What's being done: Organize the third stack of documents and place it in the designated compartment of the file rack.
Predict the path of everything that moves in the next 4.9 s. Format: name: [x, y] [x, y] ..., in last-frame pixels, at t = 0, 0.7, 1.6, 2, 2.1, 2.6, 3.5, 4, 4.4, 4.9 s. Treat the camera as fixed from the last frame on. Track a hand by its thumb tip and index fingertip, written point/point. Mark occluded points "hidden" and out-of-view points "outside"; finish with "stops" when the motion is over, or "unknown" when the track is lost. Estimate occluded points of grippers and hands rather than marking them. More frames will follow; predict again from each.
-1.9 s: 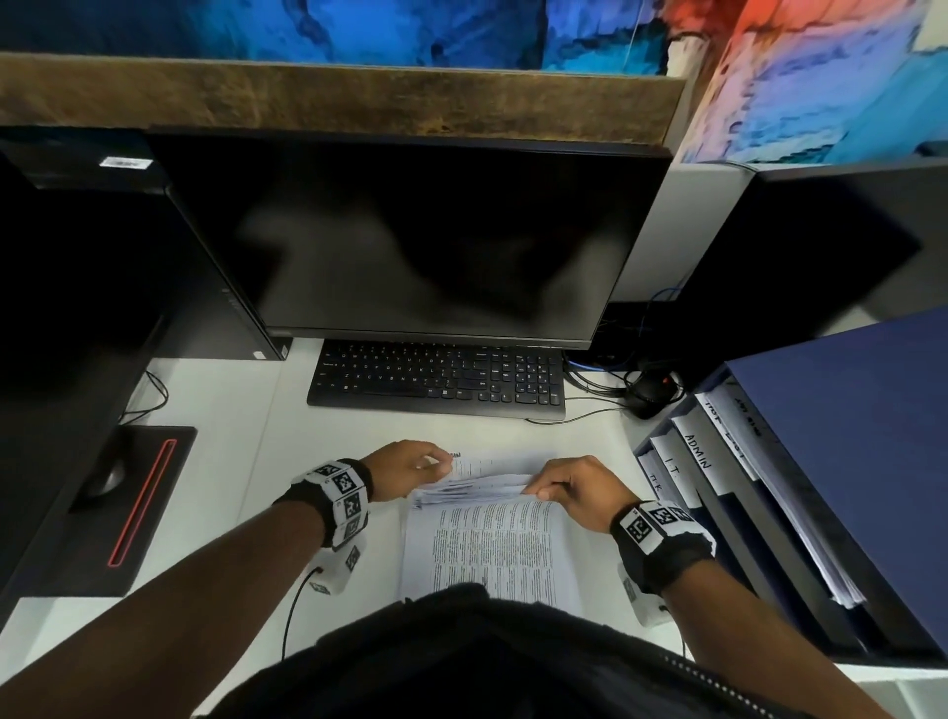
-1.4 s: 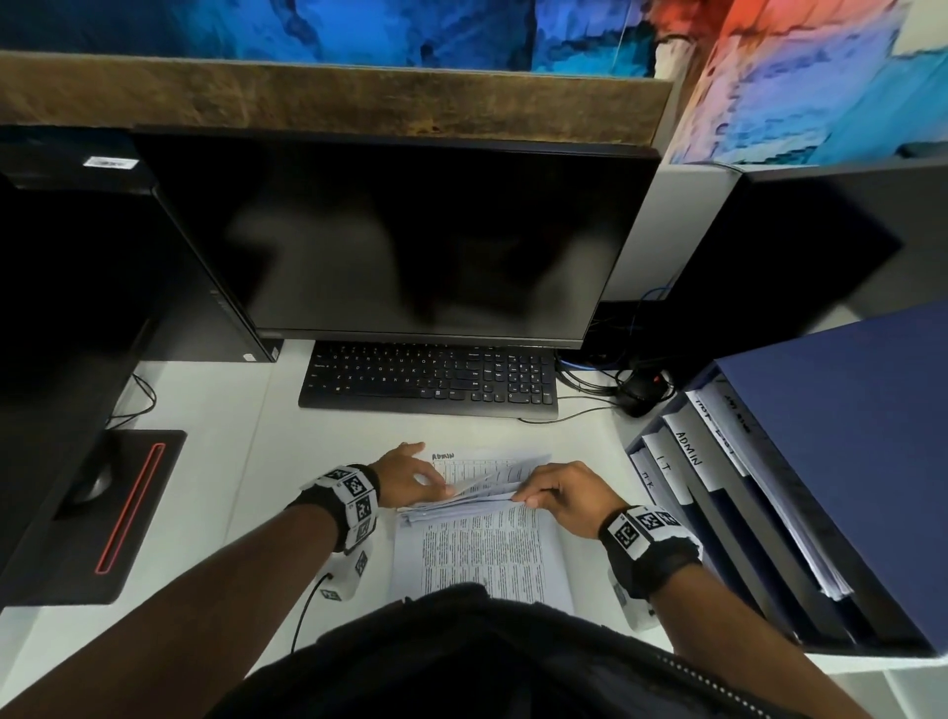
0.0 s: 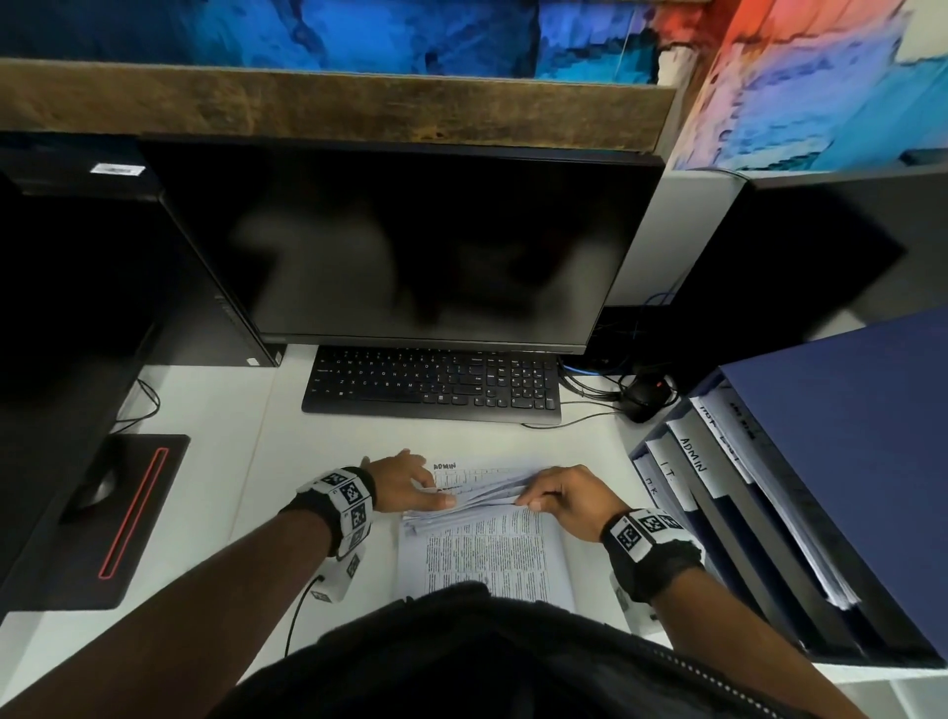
stack of printed papers marked IT: [483, 557] [485, 555] [485, 560] [489, 558] [488, 558] [489, 561] [494, 556] [499, 537] [520, 422] [523, 462]
left hand: [458, 504]/[432, 504] [456, 500]/[458, 501] [433, 484]/[409, 443] [432, 488]/[414, 448] [436, 494]/[426, 456] [443, 525]/[449, 507] [450, 479]/[458, 465] [443, 477]/[449, 456] [462, 390]/[462, 381] [458, 414]/[456, 425]
right hand: [531, 499]/[518, 502] [531, 498]/[518, 501] [529, 507]/[517, 508] [527, 516]/[518, 494] [528, 516]/[518, 498] [531, 518]/[520, 494] [552, 528]/[538, 491] [559, 508]/[570, 497] [593, 412]/[597, 391] [590, 452]/[603, 438]

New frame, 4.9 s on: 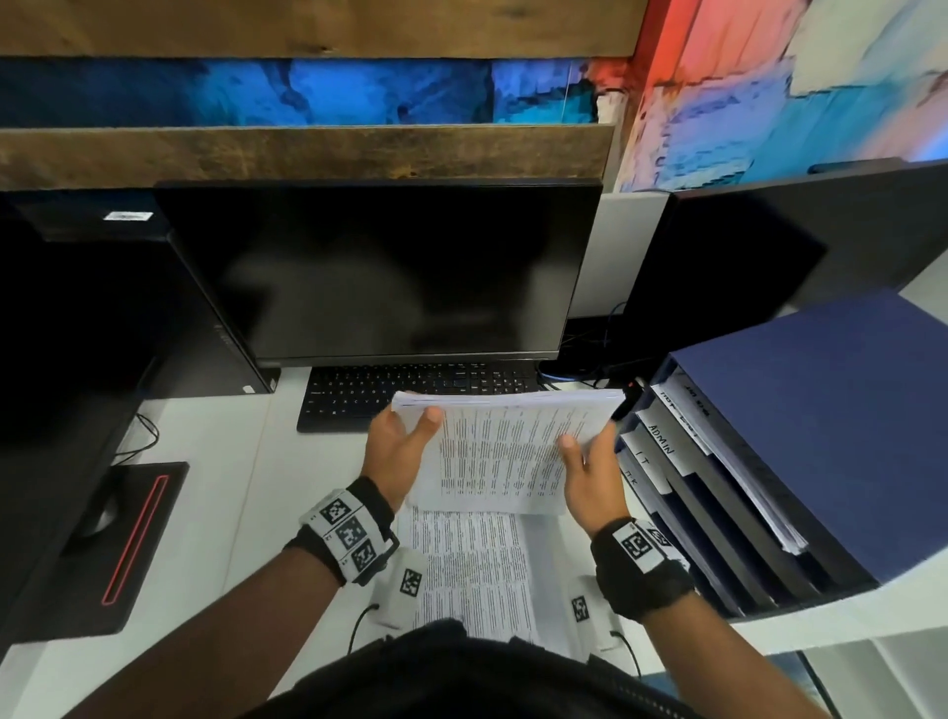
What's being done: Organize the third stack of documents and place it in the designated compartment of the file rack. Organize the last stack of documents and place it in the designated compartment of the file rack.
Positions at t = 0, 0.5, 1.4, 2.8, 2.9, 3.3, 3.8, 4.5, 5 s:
stack of printed papers marked IT: [504, 449] [504, 458] [536, 518] [598, 497] [599, 498] [637, 517] [679, 500] hidden hidden
left hand: [441, 406]/[441, 418] [435, 435]/[444, 435] [487, 441]/[499, 438] [527, 454]/[530, 455] [527, 455]/[529, 457] [595, 507]/[596, 511] [665, 512]/[658, 510] [687, 526]/[691, 512] [522, 475]/[531, 469]
right hand: [564, 438]/[576, 425] [569, 452]/[573, 449] [644, 502]/[657, 487] [687, 566]/[706, 568] [696, 568]/[696, 576] [722, 571]/[695, 580] [737, 571]/[714, 571] [708, 574]/[704, 554] [597, 494]/[589, 479]

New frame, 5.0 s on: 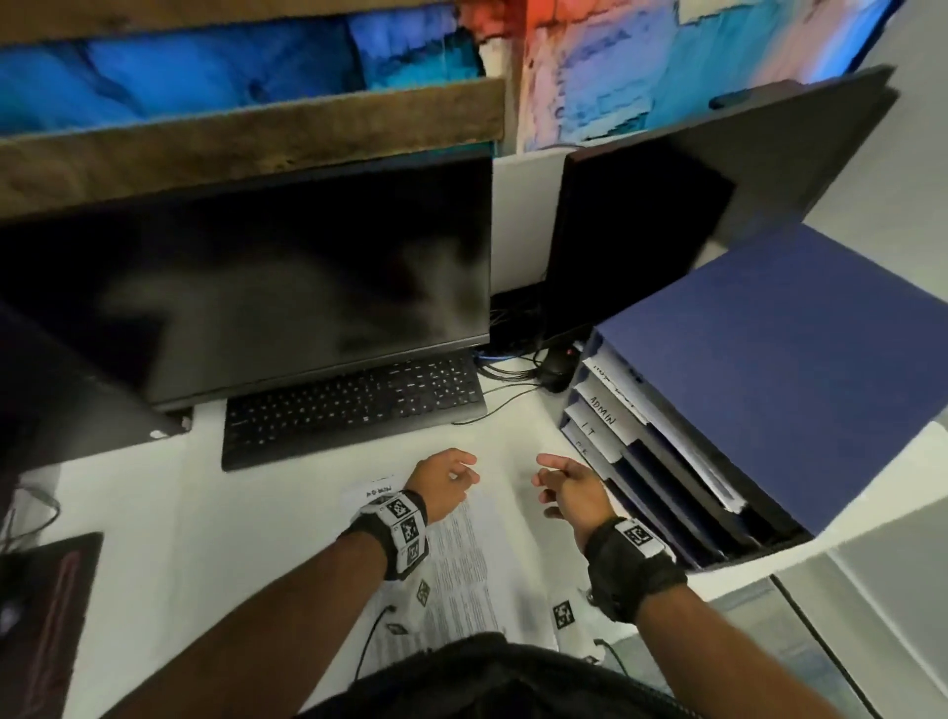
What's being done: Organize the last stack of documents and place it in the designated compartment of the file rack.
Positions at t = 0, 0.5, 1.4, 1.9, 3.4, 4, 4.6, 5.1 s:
stack of printed papers marked ADMIN: [452, 578] [427, 555] [424, 547] [432, 544] stops
left hand: [470, 473]/[479, 464] [354, 509]/[350, 486] [369, 512]/[363, 482] [367, 523]/[348, 483] [359, 509]/[376, 508] [358, 501]/[358, 484] [368, 509]/[361, 479] [360, 504]/[362, 501]
right hand: [547, 478]/[538, 464] [475, 478]/[458, 466] [439, 491]/[426, 458] [446, 519]/[436, 503] [440, 493]/[428, 500] [449, 484]/[436, 496] [450, 485]/[436, 498] [450, 488]/[429, 501]

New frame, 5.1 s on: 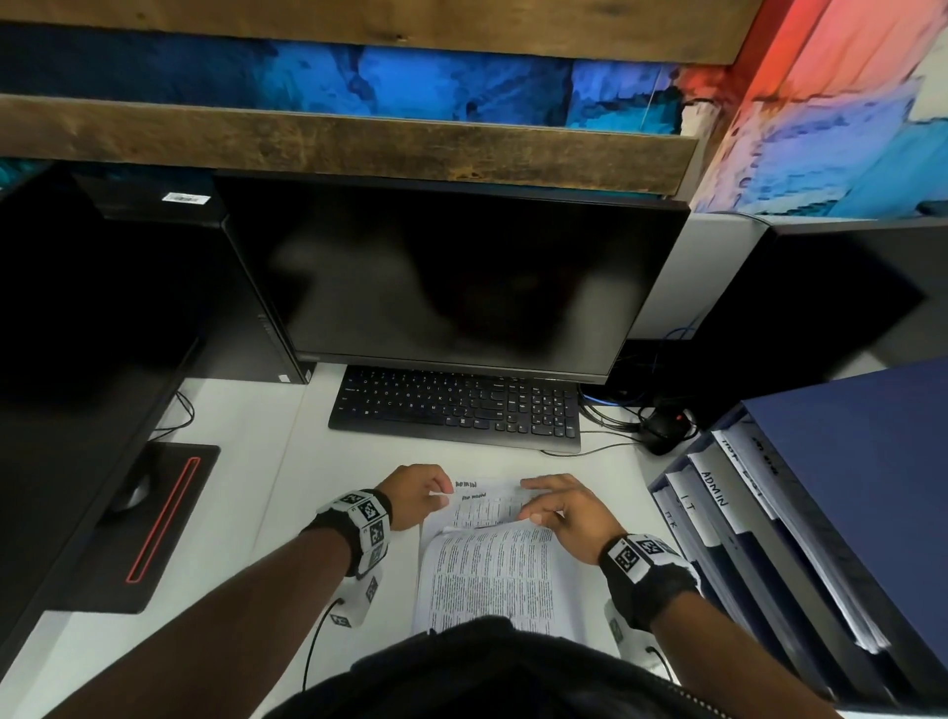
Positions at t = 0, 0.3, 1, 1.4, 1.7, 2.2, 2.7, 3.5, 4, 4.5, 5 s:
stack of printed papers marked ADMIN: [496, 569] [493, 569] [495, 568] [496, 568] [496, 567] [496, 565] [496, 568] [496, 570] [495, 566] [479, 534] [497, 426]
left hand: [445, 499]/[448, 497] [447, 508]/[453, 505] [442, 493]/[446, 474] [454, 500]/[457, 498] [448, 471]/[450, 482] [446, 495]/[451, 487] [452, 487]/[452, 509] [445, 498]/[450, 497] [451, 473]/[463, 484] [432, 457]/[434, 447] [441, 390]/[441, 383]
right hand: [535, 514]/[515, 519] [526, 513]/[506, 519] [532, 513]/[513, 518] [531, 512]/[512, 518] [531, 510]/[512, 518] [533, 509]/[513, 512] [531, 511]/[511, 518] [535, 512]/[511, 518] [539, 489]/[522, 489] [559, 470]/[576, 443] [560, 417]/[566, 396]

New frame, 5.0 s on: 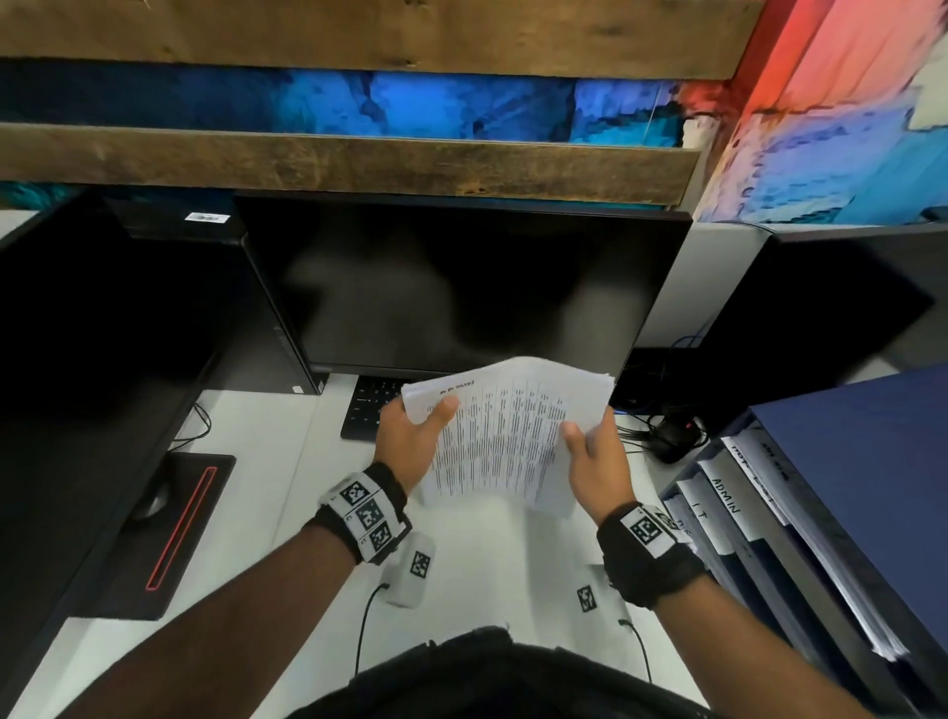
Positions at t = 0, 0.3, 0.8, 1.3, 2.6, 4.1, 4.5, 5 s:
stack of printed papers marked ADMIN: [507, 433] [513, 461] [525, 464] [561, 524] [641, 533] [777, 562] [785, 566] hidden
left hand: [451, 398]/[451, 391] [469, 427]/[463, 395] [477, 435]/[479, 428] [556, 475]/[563, 464] [562, 471]/[575, 471] [775, 563]/[762, 577] [784, 559]/[761, 561] [773, 561]/[780, 550]
right hand: [569, 425]/[575, 404] [570, 444]/[587, 422] [590, 461]/[590, 454] [621, 468]/[612, 435] [792, 619]/[778, 608] [856, 665]/[795, 655] [831, 651]/[802, 631] [813, 629]/[790, 613]

